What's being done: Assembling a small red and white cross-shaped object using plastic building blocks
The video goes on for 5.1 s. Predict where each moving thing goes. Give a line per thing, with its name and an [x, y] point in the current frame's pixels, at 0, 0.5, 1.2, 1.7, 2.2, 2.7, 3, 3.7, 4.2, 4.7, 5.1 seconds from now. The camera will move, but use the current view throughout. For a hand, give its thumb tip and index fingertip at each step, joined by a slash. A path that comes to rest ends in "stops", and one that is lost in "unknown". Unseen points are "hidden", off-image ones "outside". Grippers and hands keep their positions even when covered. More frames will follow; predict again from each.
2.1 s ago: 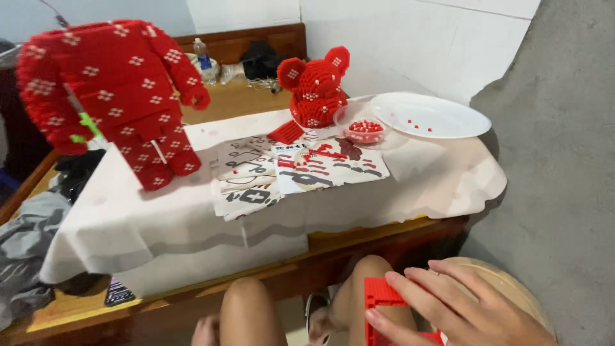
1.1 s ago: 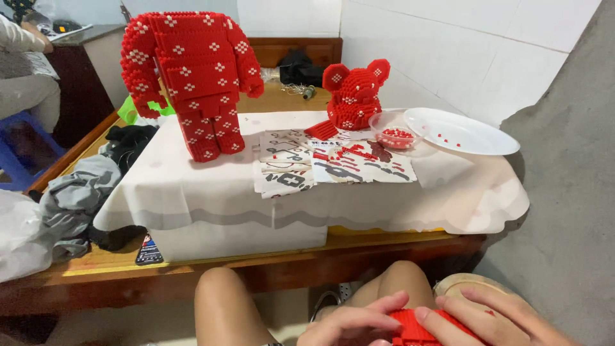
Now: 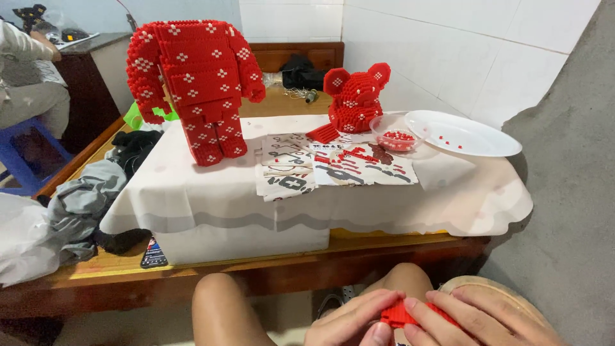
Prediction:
red square block frame with white cross: [408, 314] [412, 315] [409, 319] [421, 324] [411, 313] [382, 300] [377, 298] [374, 305] [384, 267] [392, 264] [400, 276]
left hand: [384, 323]/[394, 295] [382, 320]/[396, 296] [375, 334]/[386, 293] unknown
right hand: [428, 340]/[402, 310] [426, 338]/[400, 309] [429, 337]/[405, 310] [432, 334]/[420, 317] [429, 338]/[440, 313] [410, 320]/[404, 257] [383, 324]/[389, 283] [388, 330]/[382, 287] [396, 283]/[391, 254] [410, 275]/[410, 249] [419, 265]/[407, 258]

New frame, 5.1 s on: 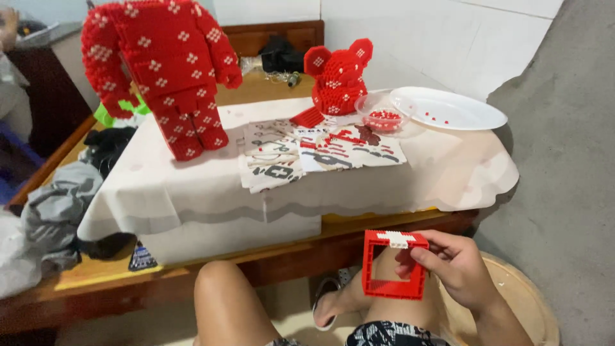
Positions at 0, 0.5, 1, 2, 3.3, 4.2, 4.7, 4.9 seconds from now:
red square block frame with white cross: [394, 263] [397, 284] [402, 286] [303, 287] [364, 304] [366, 310] [372, 309] [383, 316]
small red brick: hidden hidden hidden [337, 138] [437, 290] hidden hidden [415, 303]
right hand: [412, 252]/[400, 245] [419, 261]/[399, 256] [421, 265]/[406, 261] [335, 147]/[332, 145] [428, 298]/[431, 286] [443, 314]/[428, 297] [435, 316]/[426, 299] [425, 324]/[415, 309]

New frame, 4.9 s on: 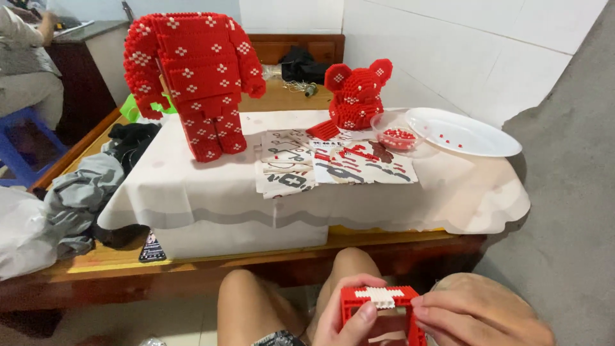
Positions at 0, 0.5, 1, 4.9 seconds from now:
red square block frame with white cross: [381, 315] [372, 317] [383, 320] [374, 289]
left hand: [373, 303]/[381, 285] [375, 317]/[374, 289] [388, 323]/[387, 299] [373, 291]/[374, 267]
right hand: [418, 322]/[410, 309] [419, 337]/[399, 313] [420, 330]/[419, 324] [402, 286]/[385, 263]

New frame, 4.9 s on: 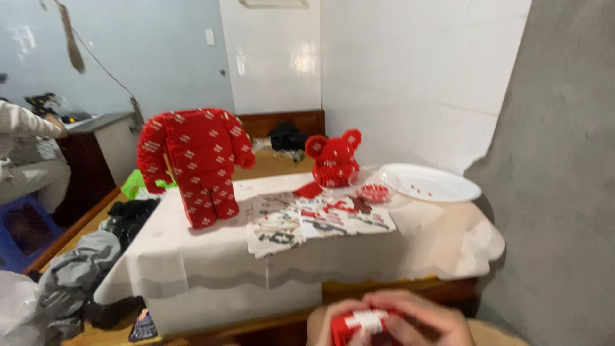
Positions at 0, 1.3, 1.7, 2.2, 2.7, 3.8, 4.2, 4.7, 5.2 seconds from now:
red square block frame with white cross: [363, 327] [371, 279] [347, 277] [288, 303] [265, 323] [299, 330] outside outside outside
thin red brick strip: hidden hidden hidden hidden [312, 206] [324, 241] [383, 321] [385, 331] [388, 330]
left hand: [361, 326]/[360, 304] [371, 262]/[368, 262] [346, 262]/[340, 265] [289, 297]/[286, 300] [262, 319]/[261, 321] [281, 303]/[290, 290] [333, 316]/[341, 300] [352, 332]/[363, 318] [364, 337]/[370, 323]
right hand: [389, 321]/[371, 301] [409, 254]/[375, 243] [376, 247]/[345, 246] [312, 266]/[284, 273] [315, 211]/[313, 205] [329, 252]/[328, 241] [387, 327]/[377, 312] [405, 338]/[386, 325] outside/[393, 331]

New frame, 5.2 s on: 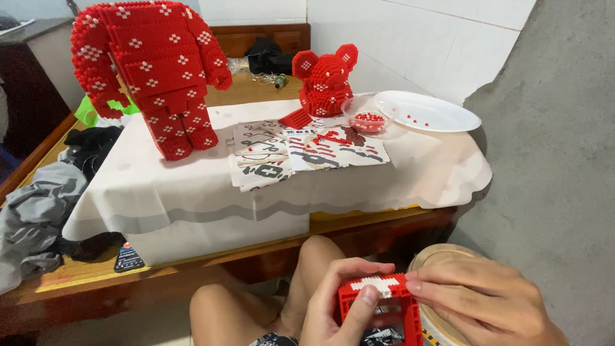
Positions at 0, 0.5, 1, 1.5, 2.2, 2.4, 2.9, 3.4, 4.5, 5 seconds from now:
red square block frame with white cross: [380, 309] [384, 312] [385, 310] [386, 311] [388, 309] [386, 310] [388, 311] [394, 315] [409, 317] [406, 326]
thin red brick strip: [405, 285] [408, 287] [409, 286] [410, 287] [409, 284] [407, 286] [427, 313] [416, 323] [443, 336] [432, 337]
left hand: [374, 289]/[378, 272] [376, 290]/[381, 273] [379, 289]/[388, 273] [382, 288]/[392, 273] [392, 294]/[392, 282] [399, 300]/[387, 285] [415, 337]/[389, 291] [418, 326]/[392, 278] unknown
right hand: [426, 304]/[410, 286] [432, 303]/[415, 287] [434, 311]/[414, 287] [438, 315]/[416, 290] [441, 317]/[417, 289] [443, 329]/[413, 288] [425, 319]/[415, 289] [423, 325]/[422, 308] [460, 344]/[433, 330] outside/[423, 326]

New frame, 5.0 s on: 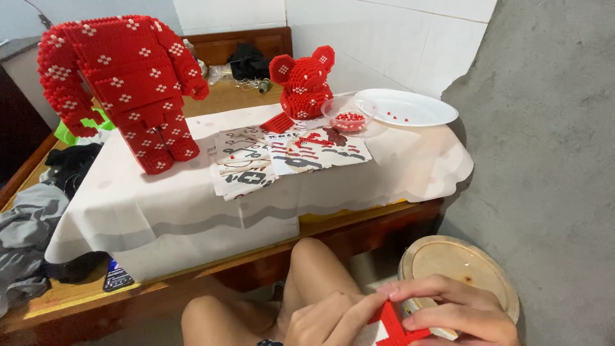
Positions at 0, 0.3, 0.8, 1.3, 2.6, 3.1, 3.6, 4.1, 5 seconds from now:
red square block frame with white cross: [388, 327] [388, 327] [388, 327] [382, 332] [370, 324] [370, 329] [382, 338] [386, 343] [353, 316]
thin red brick strip: [415, 335] [416, 343] [416, 343] [410, 342] [393, 326] hidden hidden hidden [427, 323]
left hand: [373, 320]/[385, 293] [368, 314]/[384, 299] [367, 313]/[386, 298] [366, 322]/[379, 297] [357, 316]/[371, 292] [357, 327]/[371, 299] [366, 338]/[382, 308] [375, 343]/[389, 314] [368, 325]/[361, 274]
right hand: outside/[406, 325] outside/[414, 339] outside/[409, 334] [409, 339]/[406, 337] [389, 328]/[385, 319] [402, 344]/[389, 332] [412, 344]/[381, 309] [434, 345]/[398, 325] [427, 330]/[409, 315]

